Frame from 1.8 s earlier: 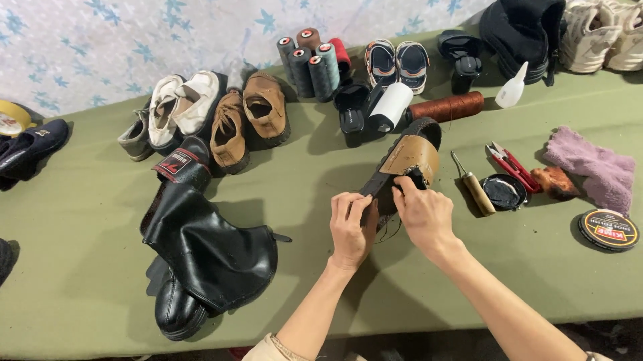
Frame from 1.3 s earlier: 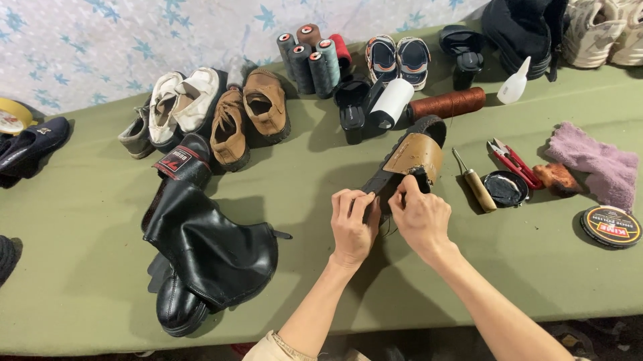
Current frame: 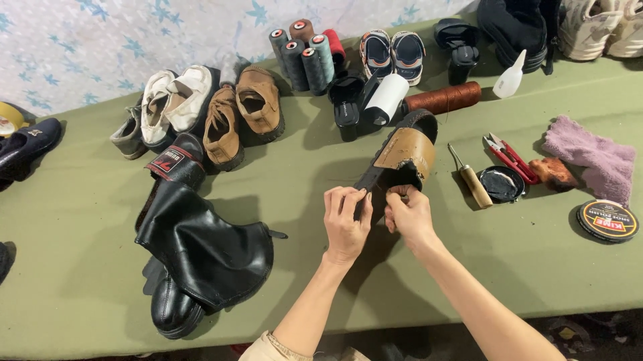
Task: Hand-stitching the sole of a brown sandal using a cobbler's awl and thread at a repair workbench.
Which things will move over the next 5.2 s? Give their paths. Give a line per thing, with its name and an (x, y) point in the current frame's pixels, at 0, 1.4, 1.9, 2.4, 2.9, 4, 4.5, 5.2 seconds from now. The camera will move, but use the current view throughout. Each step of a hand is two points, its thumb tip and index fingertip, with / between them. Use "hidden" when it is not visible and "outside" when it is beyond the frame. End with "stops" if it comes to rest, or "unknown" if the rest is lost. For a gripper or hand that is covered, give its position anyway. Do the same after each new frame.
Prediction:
length of brown stitching thread: (383, 217) (381, 224) (379, 226) (381, 220) (381, 219) (395, 215) (396, 212) (397, 209)
left hand: (367, 194)/(364, 196) (364, 193)/(361, 194) (362, 192)/(359, 193) (360, 191)/(356, 193) (361, 191)/(358, 192) (363, 193)/(360, 195) (367, 195)/(365, 188) (363, 197)/(368, 181)
right hand: (389, 195)/(388, 197) (391, 182)/(391, 184) (397, 178)/(396, 179) (391, 188)/(384, 187) (399, 184)/(392, 184) (412, 202)/(410, 200) (409, 207)/(405, 200) (414, 204)/(406, 195)

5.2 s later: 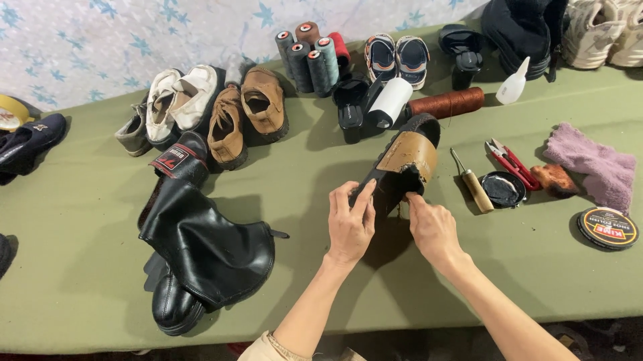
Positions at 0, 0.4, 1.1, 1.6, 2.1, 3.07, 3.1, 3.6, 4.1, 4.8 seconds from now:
brown slide sandal with black sole: (396, 168) (390, 166) (380, 166) (373, 164) stops
length of brown stitching thread: (400, 213) (398, 211) (401, 205) (398, 208) (399, 207) (421, 196) (421, 196) (431, 199) (435, 222) (453, 220)
left hand: (367, 199)/(373, 184) (361, 196)/(369, 181) (350, 194)/(358, 180) (344, 192)/(349, 178) (344, 192)/(350, 178) (343, 193)/(350, 178) (343, 193)/(349, 177) (343, 194)/(350, 176) (342, 192)/(346, 177) (351, 194)/(356, 186)
right hand: (417, 208)/(410, 199) (418, 207)/(407, 194) (415, 201)/(400, 191) (411, 204)/(394, 192) (420, 205)/(404, 194) (452, 212)/(437, 202) (454, 211)/(436, 202) (463, 212)/(442, 209) (453, 214)/(448, 195) (373, 181)/(372, 179)

